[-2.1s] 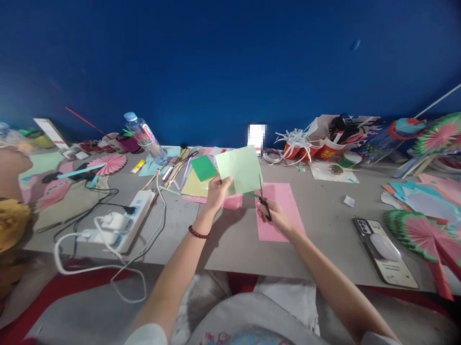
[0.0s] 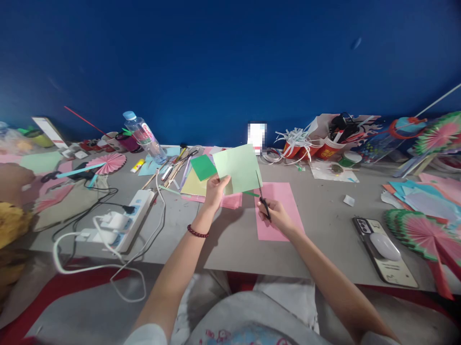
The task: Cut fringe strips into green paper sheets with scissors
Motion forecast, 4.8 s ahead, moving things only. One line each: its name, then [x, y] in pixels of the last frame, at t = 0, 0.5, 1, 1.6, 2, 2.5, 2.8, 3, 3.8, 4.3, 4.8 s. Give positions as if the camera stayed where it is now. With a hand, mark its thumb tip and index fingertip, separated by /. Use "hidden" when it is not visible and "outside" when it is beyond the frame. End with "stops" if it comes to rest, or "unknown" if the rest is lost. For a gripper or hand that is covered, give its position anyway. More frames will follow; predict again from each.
light green paper sheet: [238, 170] [238, 170] [238, 170] [238, 171] [239, 172] [244, 176] stops
left hand: [231, 176]/[230, 178] [232, 176]/[229, 179] [232, 176]/[231, 176] [236, 177]/[234, 174] [236, 178]/[235, 174] [241, 183]/[241, 178] [243, 185]/[243, 180] [243, 185]/[243, 179] [242, 185]/[243, 179] [242, 184]/[242, 179] [243, 187]/[245, 181]

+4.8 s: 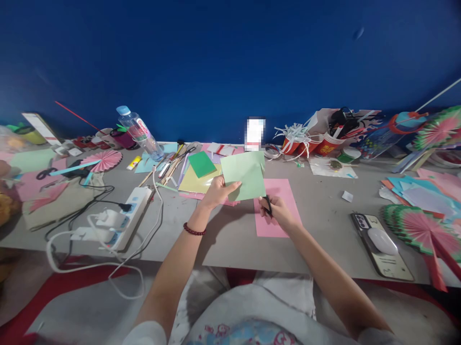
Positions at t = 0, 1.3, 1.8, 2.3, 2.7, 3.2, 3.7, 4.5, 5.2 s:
light green paper sheet: [243, 175] [250, 188] [250, 188] [250, 187] [250, 187] [250, 188] [250, 187] [249, 186] [232, 165]
left hand: [242, 183]/[243, 178] [247, 195]/[245, 194] [246, 194]/[244, 195] [246, 193]/[243, 195] [247, 194]/[244, 195] [247, 194]/[245, 193] [247, 193]/[245, 195] [246, 193]/[244, 194] [233, 174]/[232, 174]

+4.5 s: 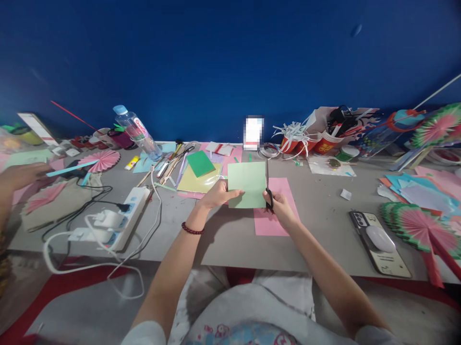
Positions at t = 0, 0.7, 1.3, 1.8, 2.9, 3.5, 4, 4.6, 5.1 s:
light green paper sheet: [247, 185] [230, 164] [228, 163] [230, 165] [233, 168] stops
black-handled scissors: [269, 194] [260, 198] stops
left hand: [245, 193]/[243, 193] [232, 173]/[231, 173] [230, 173]/[229, 170] [232, 173]/[231, 172] [235, 176]/[234, 174] [235, 176]/[234, 174] [235, 176]/[234, 175] [235, 176]/[233, 180] [235, 176]/[232, 180]
right hand: [262, 191]/[265, 204] [253, 199]/[257, 208] [252, 201]/[257, 209] [252, 201]/[256, 209] [253, 200]/[256, 209] [253, 200]/[257, 209] [253, 199]/[259, 209] stops

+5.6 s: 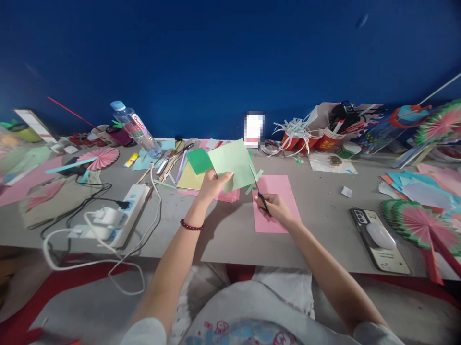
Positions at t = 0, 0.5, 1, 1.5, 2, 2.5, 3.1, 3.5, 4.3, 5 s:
light green paper sheet: [233, 165] [233, 165] [233, 165] [234, 166] [239, 172] [241, 176] [241, 176] [241, 176] [242, 177] [246, 187]
left hand: [235, 173]/[234, 175] [234, 173]/[234, 172] [235, 173]/[234, 171] [234, 174]/[234, 173] [239, 179]/[240, 176] [241, 185]/[239, 186] [242, 185]/[240, 185] [241, 184]/[241, 183] [241, 185]/[241, 185] [244, 196]/[240, 191]

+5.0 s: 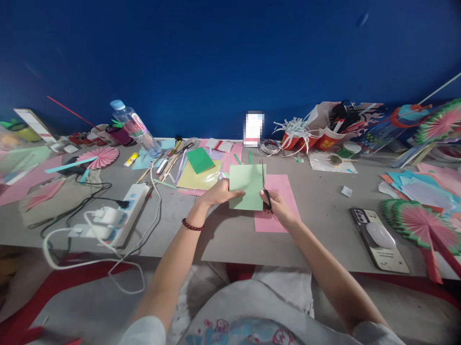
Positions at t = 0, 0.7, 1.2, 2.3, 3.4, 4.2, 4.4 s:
light green paper sheet: [246, 187] [246, 186] [227, 161] [233, 165] stops
left hand: [244, 195]/[239, 191] [244, 194]/[239, 190] [232, 169]/[231, 167] [235, 173]/[235, 172] stops

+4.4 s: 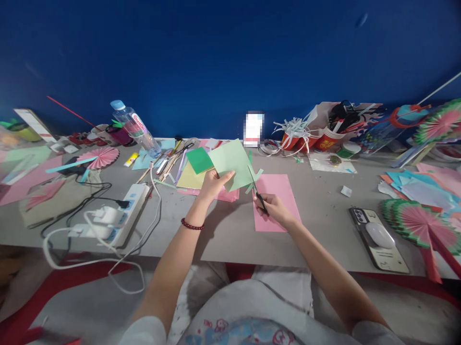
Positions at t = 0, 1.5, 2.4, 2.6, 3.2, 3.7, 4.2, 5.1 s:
light green paper sheet: [231, 165] [231, 165] [238, 173] stops
left hand: [235, 173]/[235, 171] [235, 172]/[234, 172] [240, 180]/[241, 177] [242, 181]/[242, 180] stops

